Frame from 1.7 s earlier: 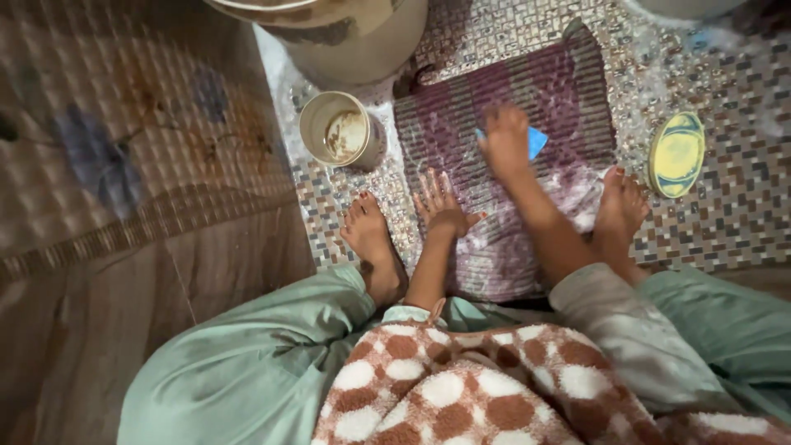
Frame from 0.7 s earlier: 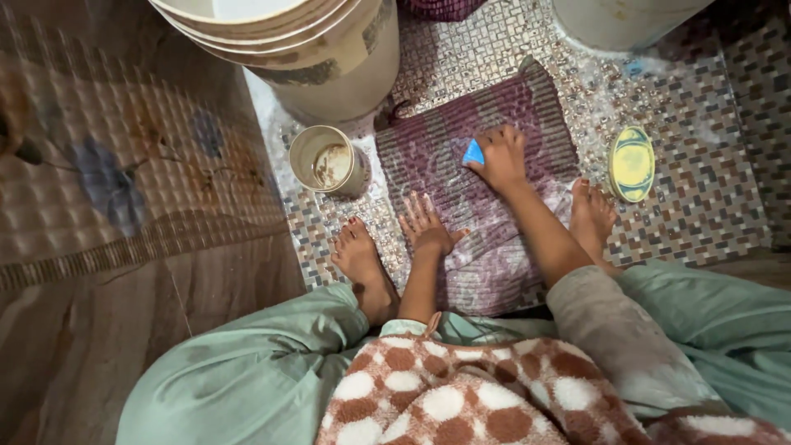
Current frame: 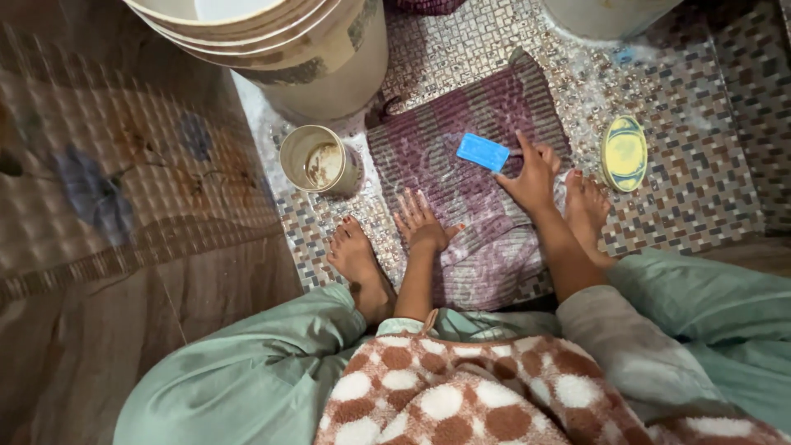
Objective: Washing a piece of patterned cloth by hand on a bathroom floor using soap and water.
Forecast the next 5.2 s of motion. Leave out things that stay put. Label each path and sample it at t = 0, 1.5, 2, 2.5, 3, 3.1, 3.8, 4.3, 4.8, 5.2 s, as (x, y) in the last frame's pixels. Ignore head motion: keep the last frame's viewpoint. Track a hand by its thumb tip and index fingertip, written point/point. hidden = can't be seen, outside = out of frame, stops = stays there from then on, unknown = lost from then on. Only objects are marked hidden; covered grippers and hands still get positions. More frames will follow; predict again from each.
blue soap bar: (483, 152) (483, 152) (483, 152) (483, 152) (483, 152) (474, 147) (446, 149) (567, 92) (637, 52) (631, 38)
right hand: (495, 176)/(518, 132) (485, 171)/(513, 144) (495, 171)/(507, 173) (525, 142)/(525, 117) (486, 162)/(492, 131) (474, 165)/(473, 125) (440, 169)/(447, 130) (548, 104)/(580, 75) (624, 46)/(673, 30) (610, 45)/(667, 21)

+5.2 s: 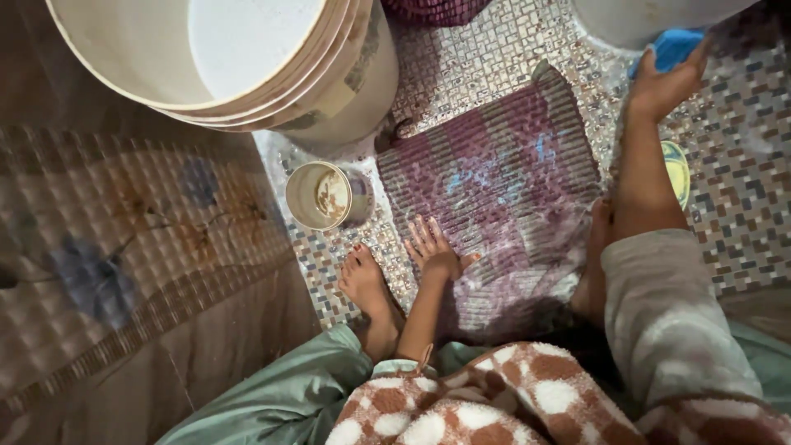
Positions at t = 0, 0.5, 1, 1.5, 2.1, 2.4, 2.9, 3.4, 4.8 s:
left hand: (481, 256)/(428, 218) (480, 258)/(429, 221) (483, 259)/(432, 222) (482, 258)/(429, 223) (481, 261)/(428, 224) (481, 258)/(428, 223) (481, 260)/(427, 222) (493, 213)/(464, 189) (454, 186)/(428, 168)
right hand: (647, 56)/(716, 31) (511, 148)/(537, 123) (532, 168)/(555, 135) (506, 146)/(536, 117) (476, 207)/(463, 185) (491, 148)/(520, 121) (456, 173)/(465, 140) (519, 159)/(553, 135) (531, 171)/(555, 140)

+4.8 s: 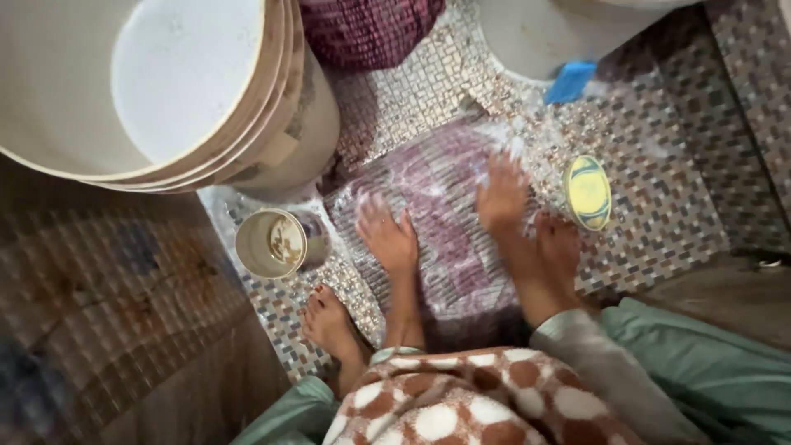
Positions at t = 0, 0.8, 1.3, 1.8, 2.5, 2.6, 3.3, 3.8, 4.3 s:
purple and grey striped cloth: (439, 229) (439, 229) (439, 229) (439, 229) (439, 229) (439, 229) (439, 229) (446, 206) (430, 153)
left hand: (405, 209)/(376, 194) (419, 213)/(383, 206) (425, 235)/(402, 225) (446, 230)/(437, 205) (399, 163)/(366, 160) (407, 168)/(380, 152) (434, 232)/(410, 211) (431, 202)/(388, 187) (412, 125)/(389, 98)
right hand: (477, 183)/(494, 152) (447, 203)/(451, 176) (446, 234)/(425, 209) (438, 182)/(450, 147) (447, 127)/(466, 102) (433, 148)/(445, 116) (445, 228)/(450, 193) (459, 190)/(467, 155) (434, 124)/(452, 84)

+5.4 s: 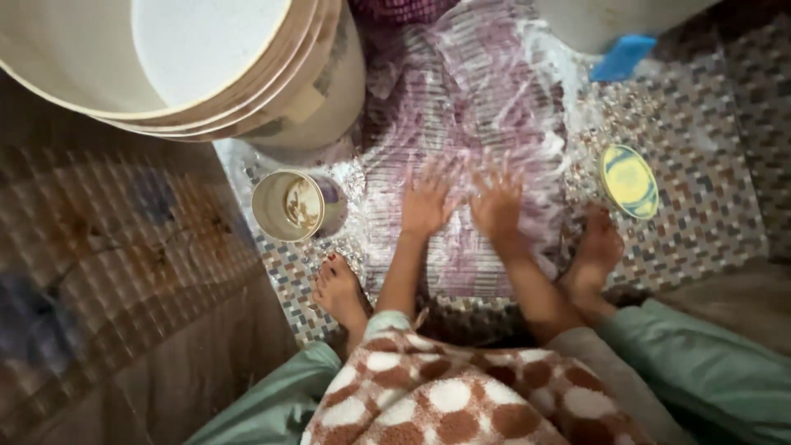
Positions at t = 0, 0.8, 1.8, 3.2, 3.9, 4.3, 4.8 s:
purple and grey striped cloth: (467, 155) (465, 128) (465, 132) (471, 106) (457, 98) (454, 106) (454, 106)
left hand: (461, 197)/(457, 165) (444, 148)/(432, 125) (446, 164)/(435, 134) (458, 200)/(424, 172) (452, 133)/(424, 98) (431, 187)/(410, 162) (425, 218)/(413, 189)
right hand: (471, 191)/(470, 162) (441, 143)/(447, 102) (490, 161)/(493, 137) (493, 190)/(524, 158) (479, 118)/(480, 80) (476, 172)/(492, 133) (474, 188)/(494, 157)

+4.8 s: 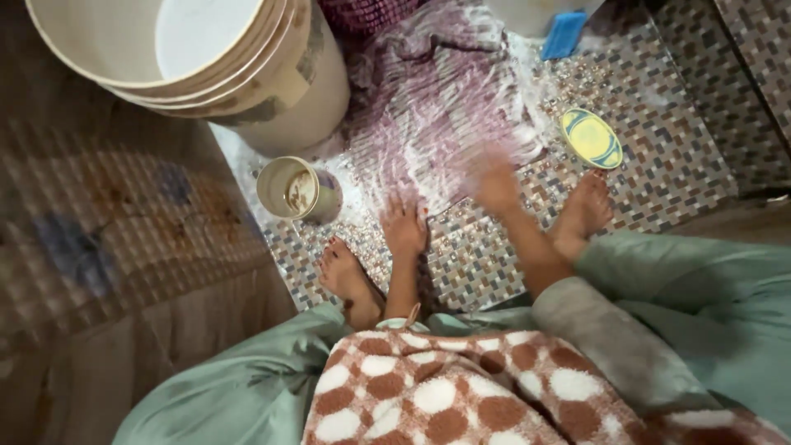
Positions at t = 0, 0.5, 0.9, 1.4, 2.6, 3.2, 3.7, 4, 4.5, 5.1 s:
yellow oval scrub brush: (592, 137) (519, 145) (536, 164) (527, 156) (417, 151) (371, 227) (361, 205) (350, 190) (370, 230) (334, 128)
left hand: (420, 216)/(407, 191) (391, 229)/(331, 221) (379, 236)/(329, 228) (382, 236)/(325, 230) (363, 244)/(318, 227) (376, 229)/(319, 222) (349, 235)/(323, 225) (365, 239)/(326, 229) (367, 244)/(321, 233) (374, 239)/(318, 231)
right hand: (462, 185)/(476, 155) (503, 166)/(515, 155) (516, 180)/(549, 153) (485, 189)/(508, 175) (427, 172)/(440, 141) (408, 240)/(378, 231) (393, 213)/(376, 209) (380, 198)/(372, 176) (382, 218)/(387, 190) (360, 155)/(350, 136)

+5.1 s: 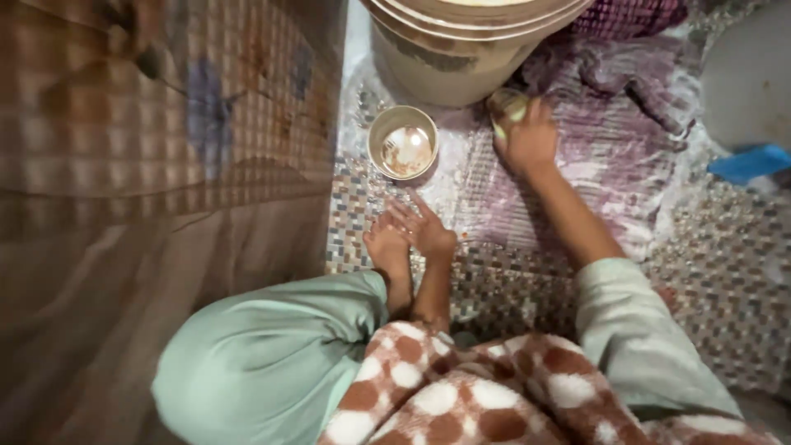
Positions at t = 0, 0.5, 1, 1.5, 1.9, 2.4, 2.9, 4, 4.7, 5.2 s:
purple and grey striped cloth: (575, 148) (585, 145) (587, 166) (580, 160) (575, 167) (579, 164) (592, 160) (580, 180) (579, 206) (583, 189)
yellow oval scrub brush: (509, 111) (605, 203) (537, 198) (504, 125) (511, 120) (503, 109) (523, 100) (632, 197) (538, 211) (507, 227)
left hand: (445, 225)/(404, 185) (496, 244)/(504, 214) (444, 254)/(441, 252) (508, 283)/(505, 281) (517, 296)/(514, 292) (522, 290)/(520, 286) (517, 282)/(515, 279) (514, 266)/(522, 254) (519, 296)/(533, 259) (528, 282)/(538, 269)
right hand: (493, 144)/(496, 120) (577, 208)/(609, 176) (533, 223)/(515, 192) (502, 152)/(520, 135) (503, 139)/(498, 117) (498, 137)/(491, 119) (512, 128)/(513, 105) (607, 209)/(624, 190) (528, 228)/(526, 193) (505, 248)/(488, 219)

